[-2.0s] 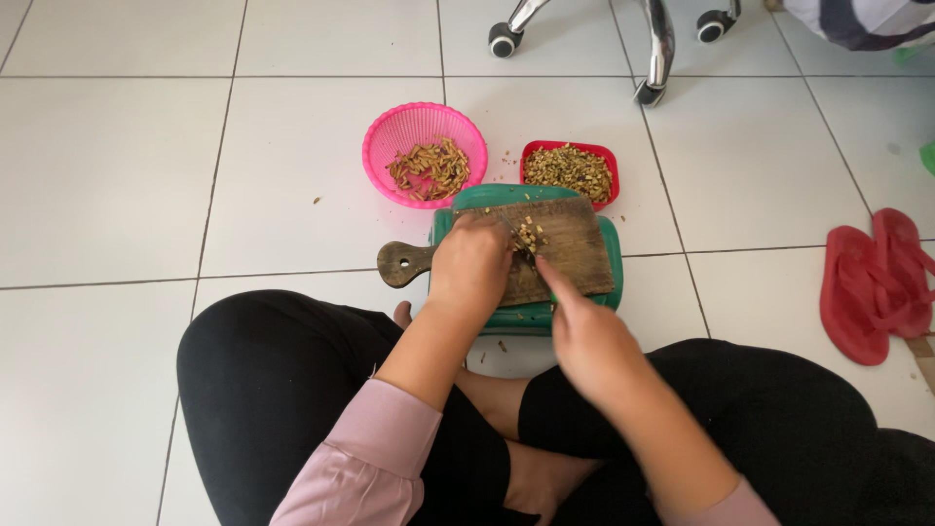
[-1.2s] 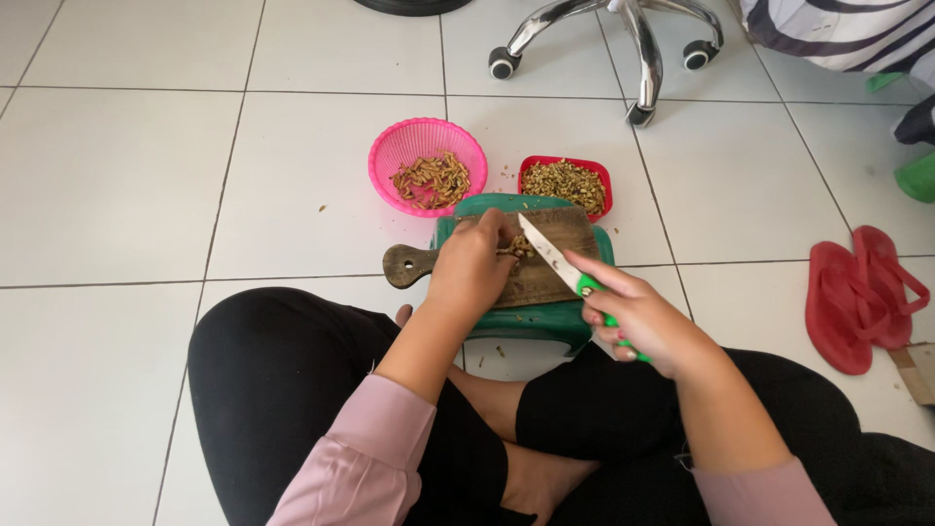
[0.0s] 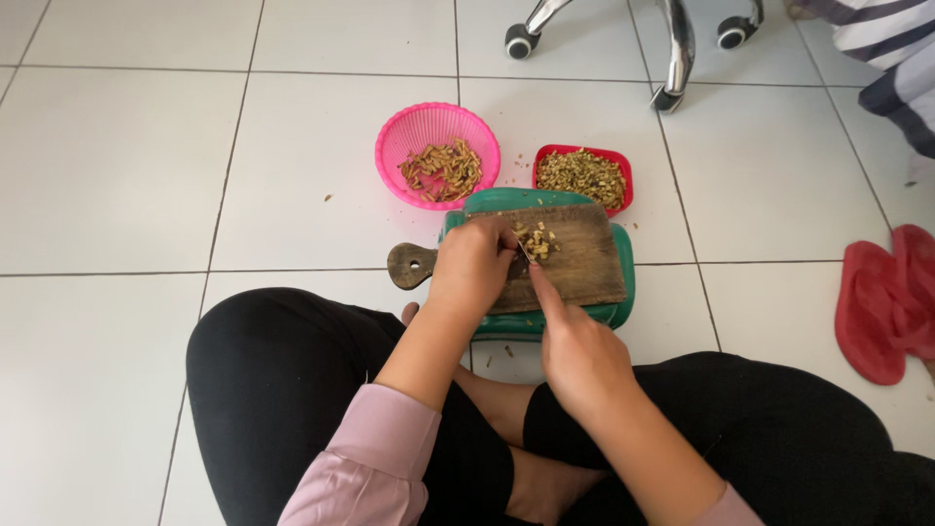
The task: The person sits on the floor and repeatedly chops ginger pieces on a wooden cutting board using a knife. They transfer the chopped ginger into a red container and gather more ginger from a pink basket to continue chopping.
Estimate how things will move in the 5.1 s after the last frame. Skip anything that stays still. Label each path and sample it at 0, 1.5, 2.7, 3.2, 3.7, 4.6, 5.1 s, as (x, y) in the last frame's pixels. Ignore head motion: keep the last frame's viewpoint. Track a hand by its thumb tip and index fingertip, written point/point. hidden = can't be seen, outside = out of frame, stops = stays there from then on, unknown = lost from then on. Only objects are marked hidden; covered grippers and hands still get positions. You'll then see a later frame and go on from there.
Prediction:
green-handled knife: (532, 264) (531, 276) (528, 272) (538, 282) (527, 284) (555, 274) (539, 277)
left hand: (507, 249)/(507, 242) (504, 257)/(499, 256) (500, 272)/(497, 271) (501, 254)/(500, 245) (487, 255)/(490, 240) (493, 256)/(487, 233) (504, 259)/(503, 257)
right hand: (551, 327)/(538, 265) (553, 340)/(538, 277) (550, 330)/(535, 270) (557, 349)/(545, 287) (553, 348)/(534, 288) (564, 301)/(543, 246) (555, 309)/(533, 256)

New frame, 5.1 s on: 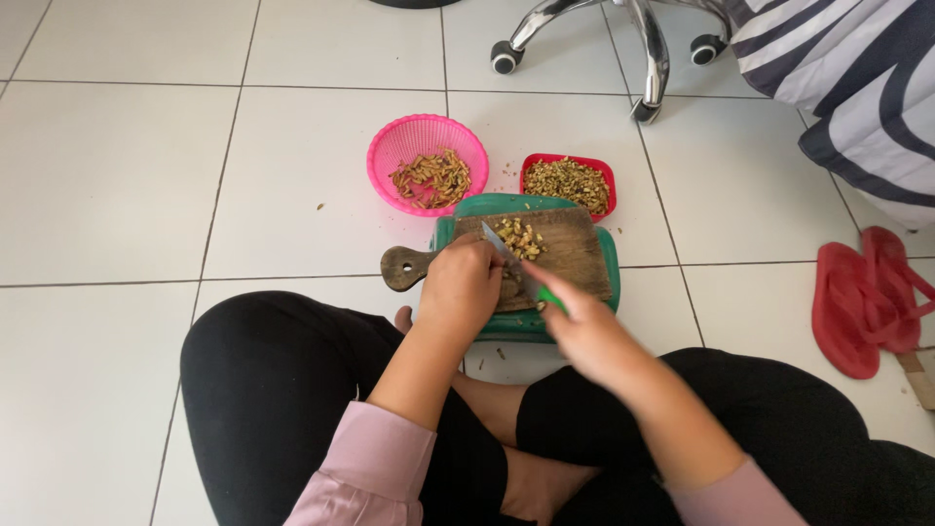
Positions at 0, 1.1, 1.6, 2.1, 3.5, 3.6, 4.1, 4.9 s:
green-handled knife: (529, 282) (560, 280) (539, 272) (532, 290) (519, 287) (533, 273) (541, 274) (565, 301)
left hand: (495, 265)/(494, 263) (500, 247)/(498, 242) (496, 253)/(496, 254) (498, 248)/(495, 252) (486, 264)/(483, 253) (487, 261)/(483, 248) (490, 282)/(501, 245) (472, 270)/(479, 242)
right hand: (544, 312)/(523, 261) (569, 297)/(583, 305) (543, 283)/(554, 291) (539, 313)/(556, 320) (525, 300)/(534, 305) (546, 297)/(549, 316) (554, 294)/(564, 305) (573, 320)/(588, 327)

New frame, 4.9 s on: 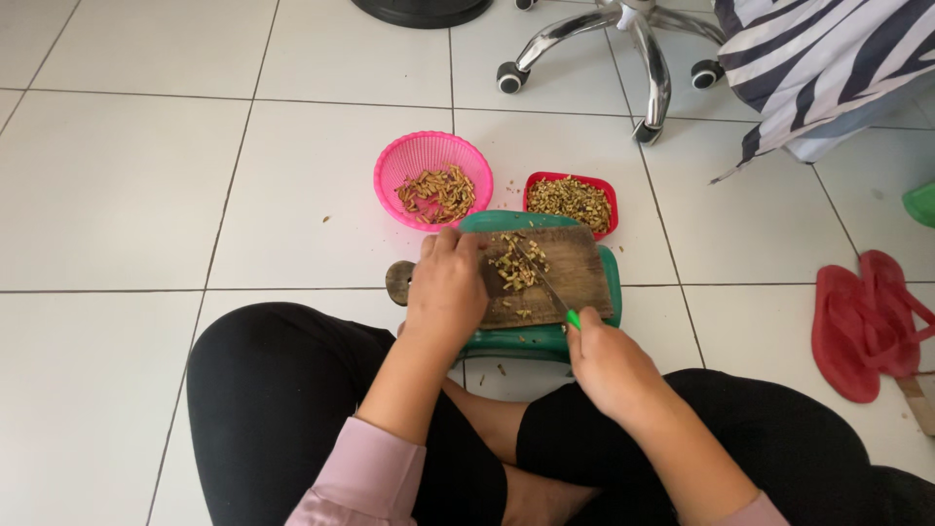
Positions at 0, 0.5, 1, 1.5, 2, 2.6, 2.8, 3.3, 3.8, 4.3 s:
green-handled knife: (562, 305) (599, 269) (607, 236) (595, 193) (609, 181) (597, 240) (578, 242) (560, 235) (570, 228) (581, 219)
wooden cutting board: (526, 278) (535, 259) (565, 221) (563, 206) (572, 214) (543, 277) (521, 267) stops
bunch of ginger pieces: (519, 263) (532, 248) (564, 203) hidden hidden hidden hidden hidden hidden hidden
bunch of ginger pieces: hidden hidden hidden hidden hidden hidden hidden hidden (443, 180) (479, 135)
left hand: (470, 273)/(478, 245) (448, 262)/(454, 243) (485, 214)/(487, 205) (502, 206)/(503, 196) (501, 204)/(502, 193) (464, 277)/(477, 243) (462, 240)/(463, 204) (438, 199)/(445, 172) (441, 186)/(446, 176) (482, 139)/(482, 133)
right hand: (570, 324)/(585, 332) (619, 295)/(631, 298) (634, 250)/(639, 255) (617, 205)/(622, 207) (621, 194)/(610, 170) (616, 268)/(610, 242) (598, 266)/(593, 245) (575, 258)/(575, 240) (583, 249)/(584, 234) (596, 248)/(599, 256)

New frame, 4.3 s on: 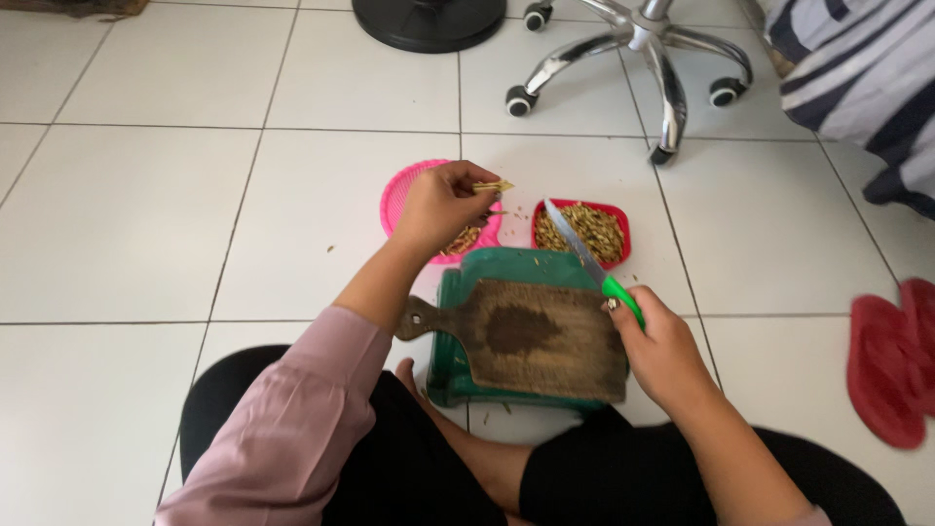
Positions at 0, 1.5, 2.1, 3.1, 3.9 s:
green-handled knife: (599, 275) (580, 351) (560, 328) (569, 342) (556, 351)
bunch of ginger pieces: (491, 187) (549, 316) stops
left hand: (494, 192)/(495, 185) (542, 326)/(541, 316) (539, 328)/(546, 316) (531, 321)/(530, 321) (526, 324)/(525, 321)
right hand: (615, 308)/(619, 314) (595, 390)/(585, 330) (579, 388)/(569, 329) (591, 401)/(579, 339) (576, 406)/(563, 345)

